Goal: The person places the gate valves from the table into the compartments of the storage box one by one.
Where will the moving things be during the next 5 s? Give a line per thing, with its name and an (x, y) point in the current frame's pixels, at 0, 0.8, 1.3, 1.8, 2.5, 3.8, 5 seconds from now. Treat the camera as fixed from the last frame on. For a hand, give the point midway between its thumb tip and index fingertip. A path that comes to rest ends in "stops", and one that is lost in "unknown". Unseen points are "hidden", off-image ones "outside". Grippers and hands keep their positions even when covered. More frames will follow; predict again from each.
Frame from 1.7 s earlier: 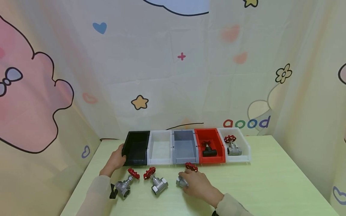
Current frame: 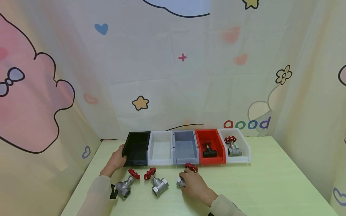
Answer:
silver gate valve with red handwheel: (186, 177) (187, 175) (187, 173) (188, 169) (191, 158) (189, 142) (185, 146)
right hand: (183, 177) (185, 176) (186, 174) (187, 170) (189, 161) (186, 146) (183, 145)

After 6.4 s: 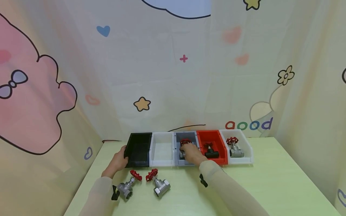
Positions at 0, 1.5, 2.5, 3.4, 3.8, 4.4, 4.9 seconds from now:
right hand: (183, 150) (182, 150) (181, 141) (194, 136) (206, 134) (221, 133) (233, 136)

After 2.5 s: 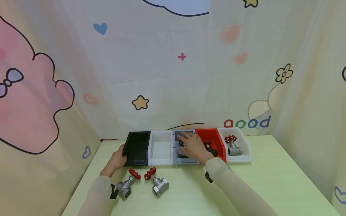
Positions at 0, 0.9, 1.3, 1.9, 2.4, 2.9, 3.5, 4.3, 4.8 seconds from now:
right hand: (180, 140) (193, 134) (205, 132) (220, 132) (232, 135) (238, 137) (242, 142) stops

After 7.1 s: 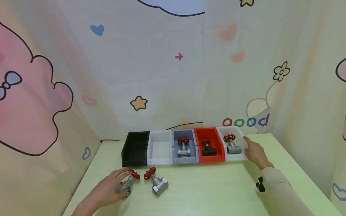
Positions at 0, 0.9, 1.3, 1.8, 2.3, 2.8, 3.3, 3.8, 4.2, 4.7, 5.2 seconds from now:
silver gate valve with red handwheel: (126, 185) (126, 185) (127, 184) (127, 184) (127, 184) (128, 184) (126, 182) (125, 177) (123, 171) (122, 163) (124, 156)
left hand: (135, 177) (134, 186) (134, 188) (132, 189) (132, 189) (131, 188) (131, 185) (129, 180) (129, 175) (129, 167) (131, 161)

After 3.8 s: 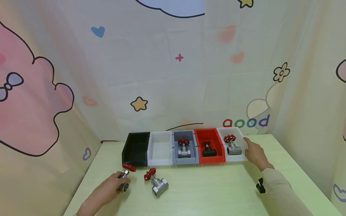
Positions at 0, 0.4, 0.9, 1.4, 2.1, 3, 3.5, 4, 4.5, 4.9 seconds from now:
silver gate valve with red handwheel: (125, 178) (124, 172) (123, 164) (124, 157) (128, 150) (134, 143) (133, 143) (134, 143) (136, 144) (137, 146)
left hand: (129, 181) (129, 176) (129, 168) (131, 161) (136, 154) (140, 147) (140, 146) (142, 146) (143, 147) (144, 148)

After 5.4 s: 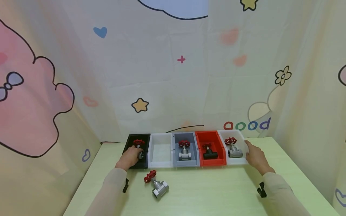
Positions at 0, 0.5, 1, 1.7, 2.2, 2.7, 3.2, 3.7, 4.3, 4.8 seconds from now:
left hand: (144, 151) (145, 152) (144, 152) (146, 147) (145, 142) (146, 141) (149, 142) (153, 149) (161, 164) (164, 175)

